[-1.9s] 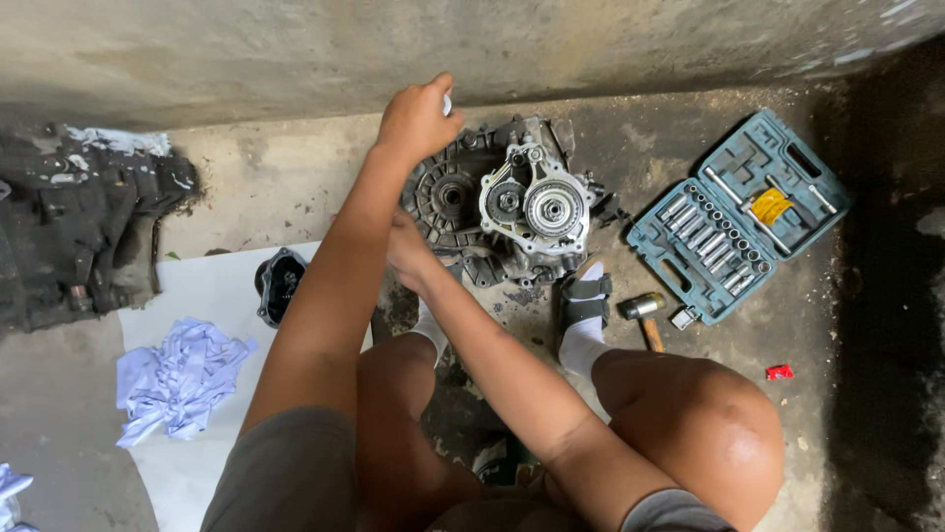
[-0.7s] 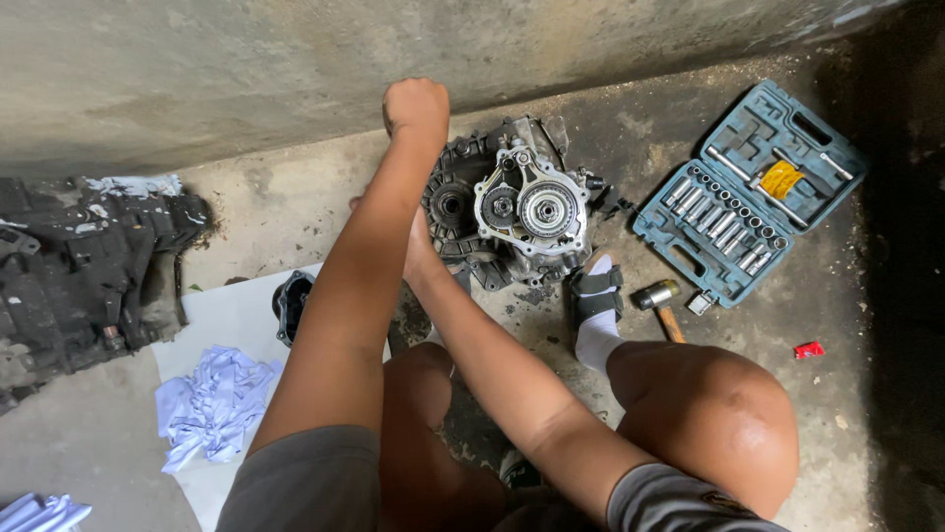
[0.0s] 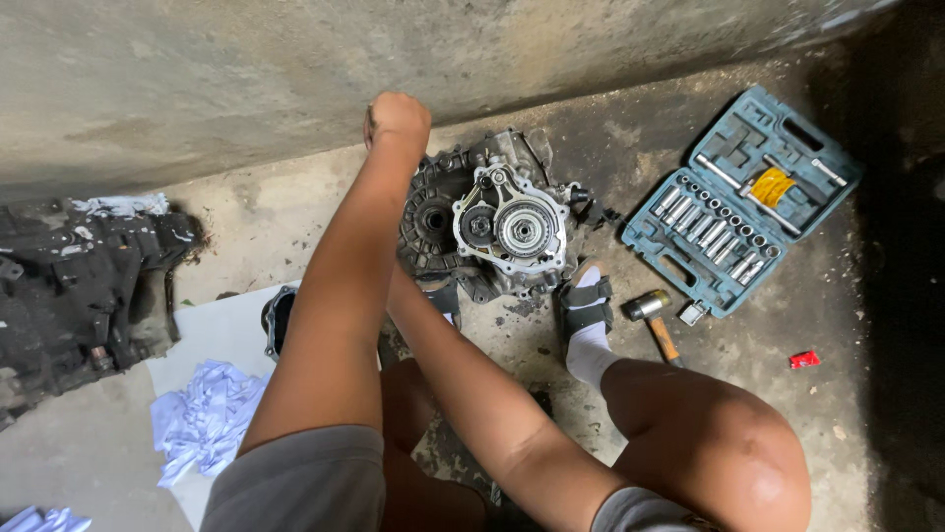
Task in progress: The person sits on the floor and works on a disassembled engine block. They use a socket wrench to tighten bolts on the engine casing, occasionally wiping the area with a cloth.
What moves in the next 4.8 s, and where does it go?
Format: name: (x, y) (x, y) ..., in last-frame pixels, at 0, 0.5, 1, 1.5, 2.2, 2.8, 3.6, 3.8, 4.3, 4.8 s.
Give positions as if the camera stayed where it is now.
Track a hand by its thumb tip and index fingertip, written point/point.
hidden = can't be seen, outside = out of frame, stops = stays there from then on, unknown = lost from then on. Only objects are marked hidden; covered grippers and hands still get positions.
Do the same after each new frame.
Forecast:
chrome ratchet socket wrench: hidden hidden hidden hidden hidden (447, 151) (471, 109) (476, 104) (458, 91) (443, 154)
left hand: (402, 137)/(401, 135) (408, 146)/(411, 133) (407, 148)/(410, 131) (405, 149)/(407, 131) (406, 142)/(407, 127) (428, 110)/(418, 147) (430, 146)/(426, 122) (433, 141)/(430, 120) (429, 141)/(425, 131) (418, 130)/(418, 119)
right hand: (331, 207)/(316, 212) (336, 206)/(319, 211) (342, 206)/(324, 213) (346, 203)/(327, 210) (383, 205)/(365, 216) (482, 170)/(487, 158) (548, 185)/(535, 171) (553, 201)/(535, 197) (482, 83)/(469, 76) (447, 176)/(441, 146)

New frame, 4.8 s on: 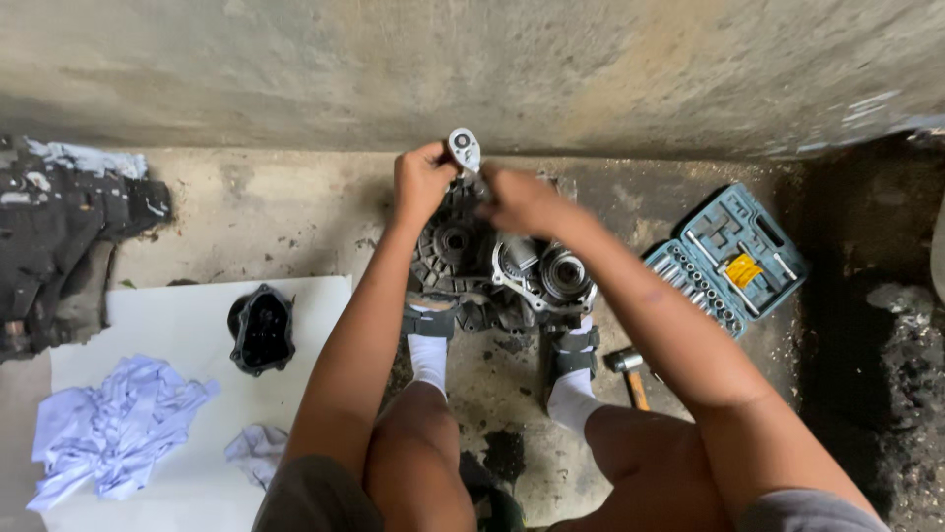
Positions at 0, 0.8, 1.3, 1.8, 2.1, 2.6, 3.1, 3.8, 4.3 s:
chrome ratchet socket wrench: (481, 186) (516, 159) (480, 181) (476, 206) (514, 121) (509, 159) (479, 191) (477, 180) (468, 203)
right hand: (488, 209)/(485, 179) (514, 171)/(493, 151) (491, 191)/(482, 167) (469, 199)/(476, 179) (512, 150)/(490, 128) (497, 164)/(485, 149) (470, 189)/(472, 178) (478, 185)/(480, 175) (464, 189)/(473, 178)

